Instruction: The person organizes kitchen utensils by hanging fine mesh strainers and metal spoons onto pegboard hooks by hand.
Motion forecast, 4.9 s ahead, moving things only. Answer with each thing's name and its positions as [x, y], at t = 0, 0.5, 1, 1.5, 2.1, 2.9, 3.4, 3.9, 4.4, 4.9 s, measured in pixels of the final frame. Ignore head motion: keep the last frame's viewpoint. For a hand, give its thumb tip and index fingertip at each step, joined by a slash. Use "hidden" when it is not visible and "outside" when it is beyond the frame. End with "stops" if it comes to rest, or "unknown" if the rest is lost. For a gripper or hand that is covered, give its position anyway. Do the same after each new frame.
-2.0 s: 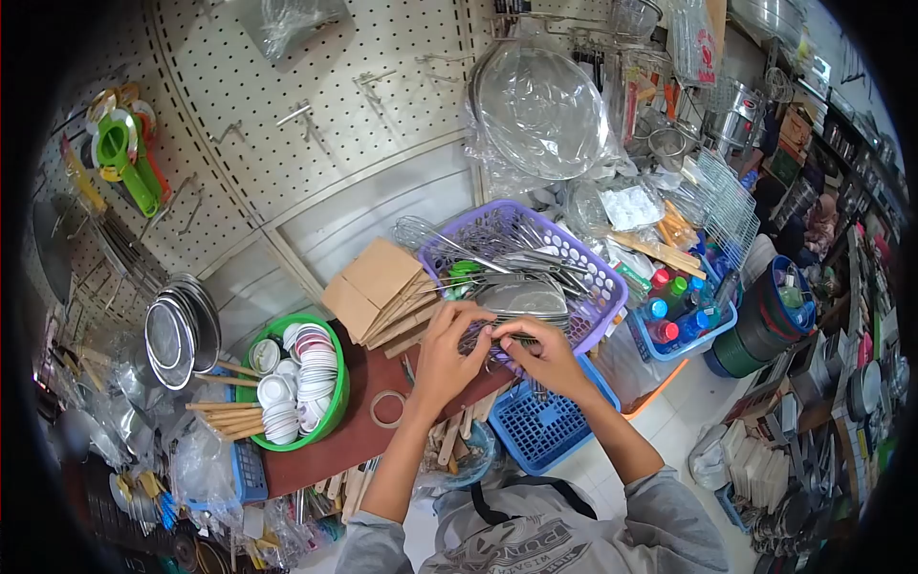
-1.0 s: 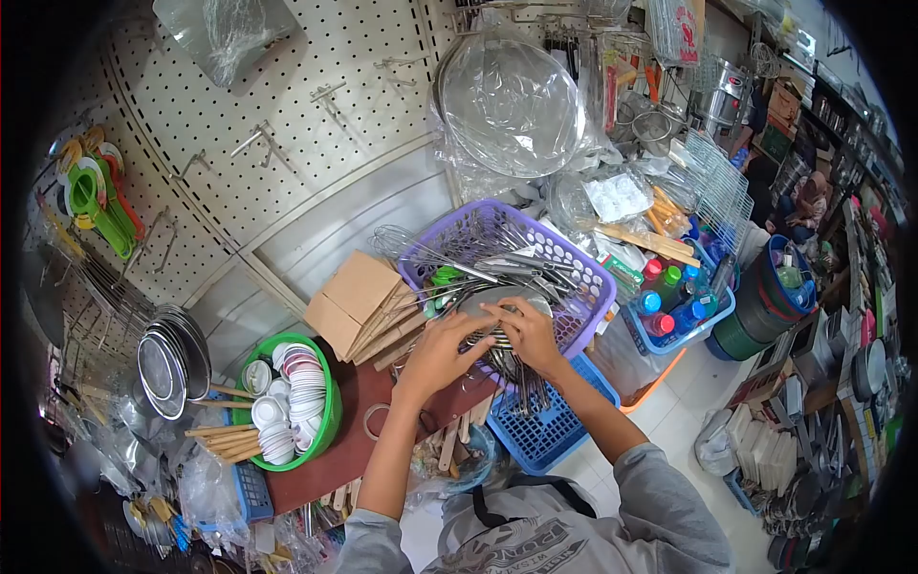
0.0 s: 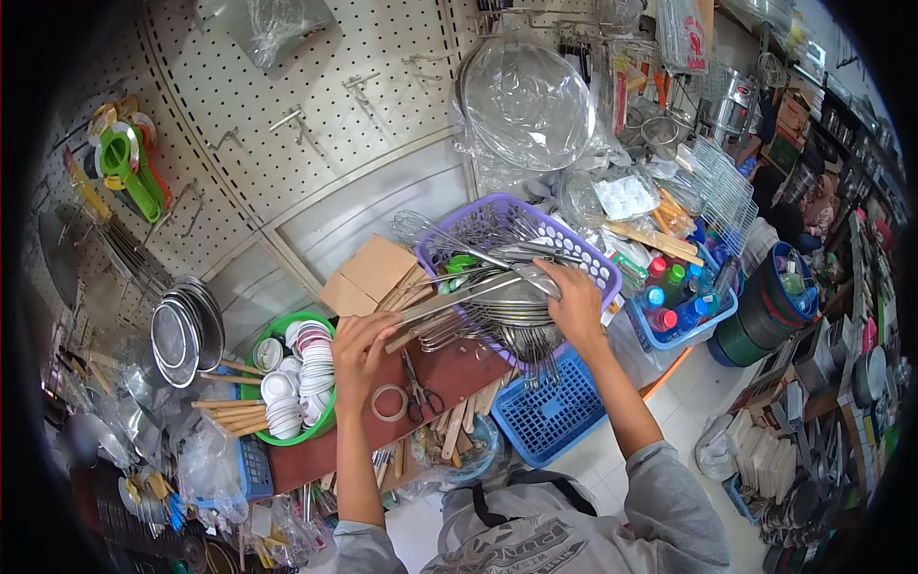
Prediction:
small steel mesh strainer: [528, 280] [450, 313] [366, 421] [349, 482] [308, 497] [166, 398] [146, 348] [156, 337] [160, 327] [162, 332]
left hand: [390, 329]/[394, 319] [343, 344]/[322, 318] [345, 427]/[326, 399] [329, 490]/[310, 472] [289, 499]/[273, 484] [110, 322]/[94, 301] [100, 273]/[81, 250] [106, 259]/[87, 233] [110, 258]/[89, 233] [112, 265]/[92, 239]
right hand: [551, 295]/[538, 268] [450, 290]/[448, 280] [376, 413]/[355, 390] [340, 478]/[325, 466] [217, 457]/[212, 440] [111, 334]/[96, 285] [102, 280]/[88, 239] [105, 267]/[94, 227] [113, 261]/[97, 227] [117, 268]/[99, 233]

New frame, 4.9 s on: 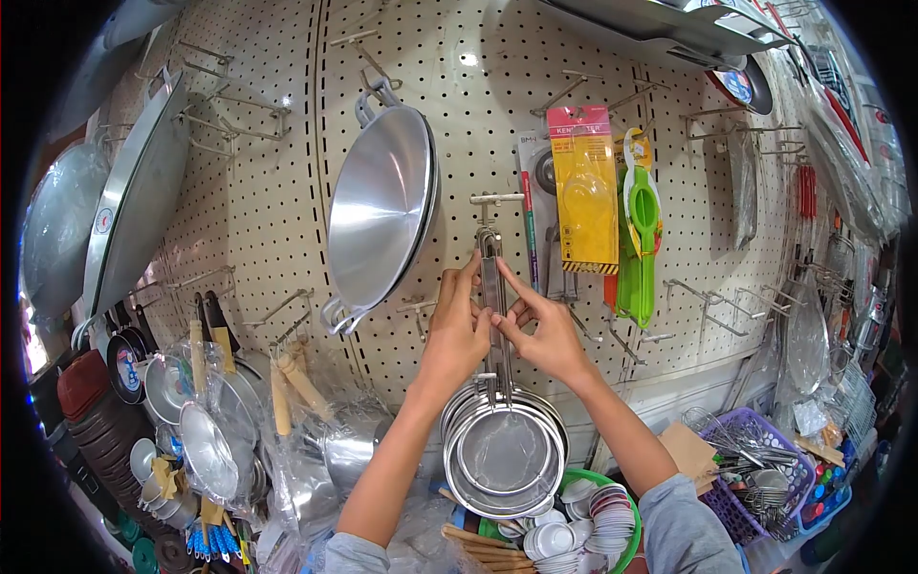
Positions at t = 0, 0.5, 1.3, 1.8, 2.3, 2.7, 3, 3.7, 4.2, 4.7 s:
left hand: [487, 314]/[476, 252] [519, 363]/[512, 307] [660, 524]/[662, 510] [747, 514]/[749, 505] [770, 485]/[768, 468] [754, 493]/[748, 481] [760, 490]/[765, 476] [773, 501]/[768, 494] [771, 509]/[765, 502] [772, 500]/[766, 500]
right hand: [499, 325]/[500, 258] [516, 366]/[519, 304] [660, 538]/[654, 517] [753, 533]/[747, 516] [790, 501]/[785, 495] [761, 487]/[758, 470] [756, 482]/[751, 471] [764, 481]/[759, 477] stops

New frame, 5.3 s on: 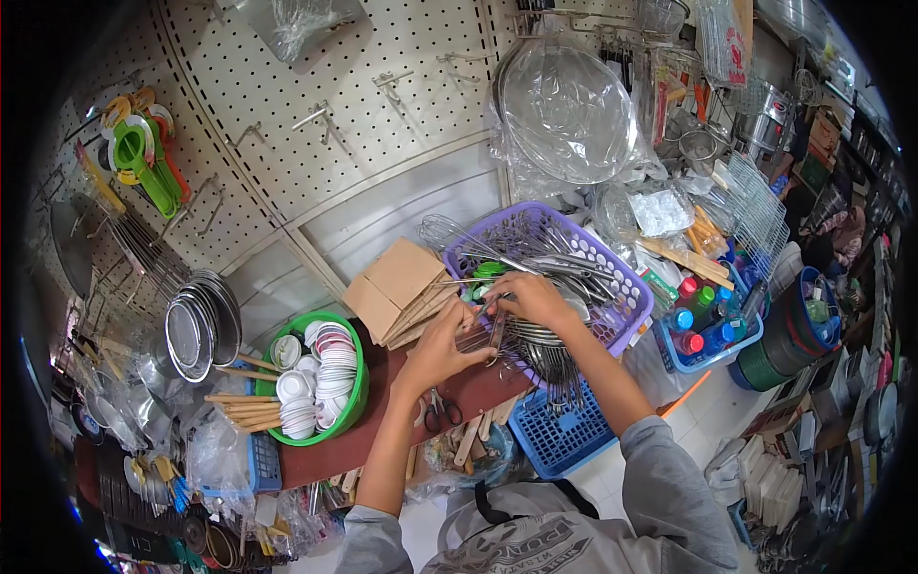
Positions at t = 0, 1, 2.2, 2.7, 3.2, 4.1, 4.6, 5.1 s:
small steel mesh strainer: [545, 306] [512, 297] [409, 328] [367, 396] [341, 450] [251, 466] [179, 387] [166, 342]
left hand: [494, 351]/[466, 326] [477, 351]/[459, 346] [332, 349]/[323, 324] [350, 408]/[346, 388] [320, 453]/[319, 444] [202, 422]/[184, 401] [114, 299]/[103, 280] [107, 258]/[100, 243]
right hand: [498, 302]/[488, 290] [492, 307]/[469, 303] [426, 296]/[425, 289] [383, 390]/[368, 359] [339, 444]/[331, 425] [181, 392]/[167, 353] [118, 310]/[105, 267] [111, 269]/[99, 231]

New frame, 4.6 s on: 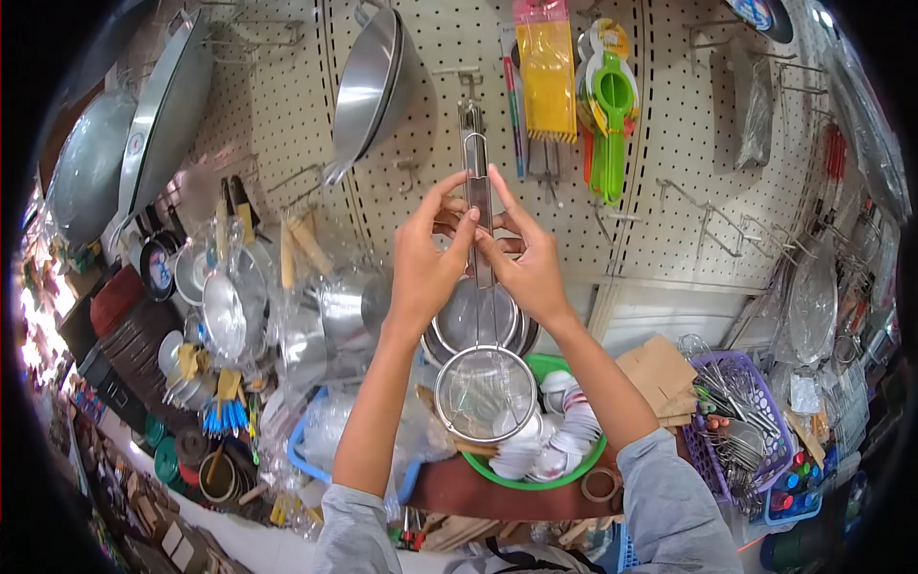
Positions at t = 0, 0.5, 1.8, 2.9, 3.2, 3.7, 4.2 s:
small steel mesh strainer: [486, 385] [476, 317] [475, 306] [472, 316] stops
left hand: [476, 216]/[466, 177] [461, 155]/[455, 126] [460, 161]/[455, 124] [544, 369]/[547, 335] [600, 427]/[606, 402] [696, 463]/[702, 448] [747, 449]/[753, 433]
right hand: [469, 235]/[494, 167] [460, 172]/[478, 115] [471, 179]/[477, 127] [536, 375]/[540, 342] [595, 439]/[599, 406] [696, 482]/[699, 453] [750, 452]/[748, 439]

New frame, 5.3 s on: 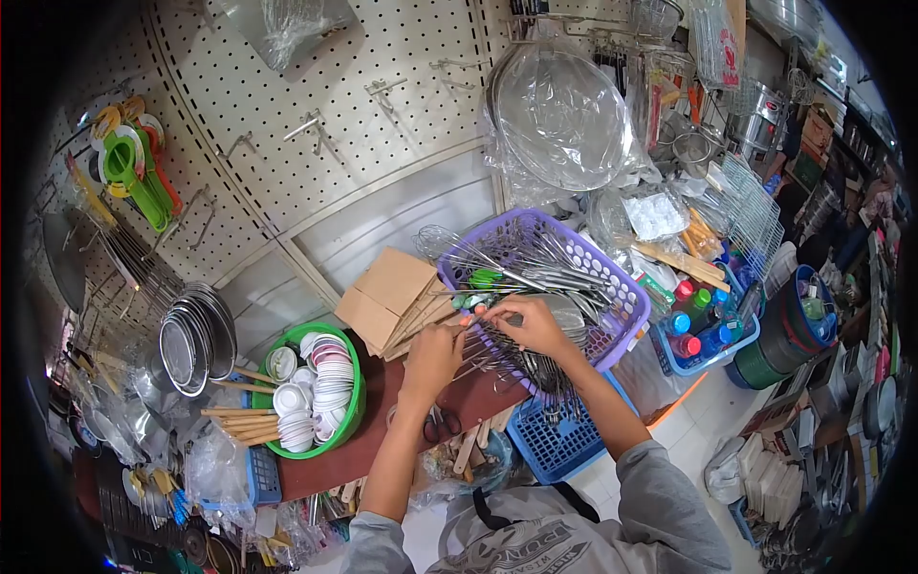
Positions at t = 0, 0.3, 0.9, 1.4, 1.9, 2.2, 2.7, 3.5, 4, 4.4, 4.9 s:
small steel mesh strainer: [552, 313] [549, 312] [536, 315] [505, 310] [487, 304] [479, 303] [430, 365] [353, 455] [344, 478] [319, 477] [249, 439]
left hand: [463, 337]/[461, 332] [486, 343]/[481, 332] [496, 383]/[490, 379] [455, 379]/[460, 360] [388, 362]/[393, 348] [335, 329]/[348, 317] [404, 387]/[373, 340] [320, 460]/[308, 439] [312, 477]/[305, 459] [240, 444]/[215, 425] [158, 364]/[134, 341]
right hand: [496, 321]/[486, 312] [493, 328]/[481, 306] [493, 321]/[480, 310] [478, 321]/[468, 314] [506, 296]/[491, 281] [488, 288]/[489, 278] [443, 375]/[425, 334] [343, 464]/[329, 446] [251, 421]/[245, 397] [225, 426]/[204, 380] [162, 372]/[141, 329]

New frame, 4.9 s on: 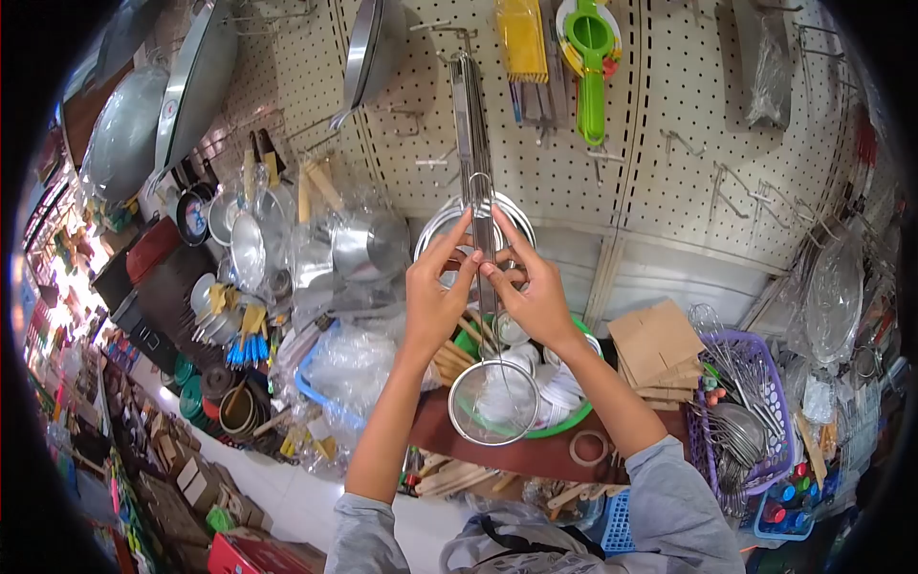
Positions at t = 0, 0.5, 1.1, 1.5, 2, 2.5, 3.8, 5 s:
small steel mesh strainer: [493, 393] [462, 271] [465, 237] [468, 233] [461, 238] [461, 249] stops
left hand: [479, 257]/[467, 208] [445, 121]/[434, 77] [449, 100]/[444, 62] [451, 99]/[446, 63] [450, 113]/[448, 79] [451, 132]/[445, 97] [682, 417]/[685, 412] [715, 401]/[719, 373]
right hand: [485, 271]/[495, 207] [452, 130]/[460, 72] [458, 108]/[463, 61] [461, 106]/[463, 61] [458, 119]/[461, 73] [461, 135]/[466, 89] [684, 440]/[688, 412] [732, 404]/[729, 393]

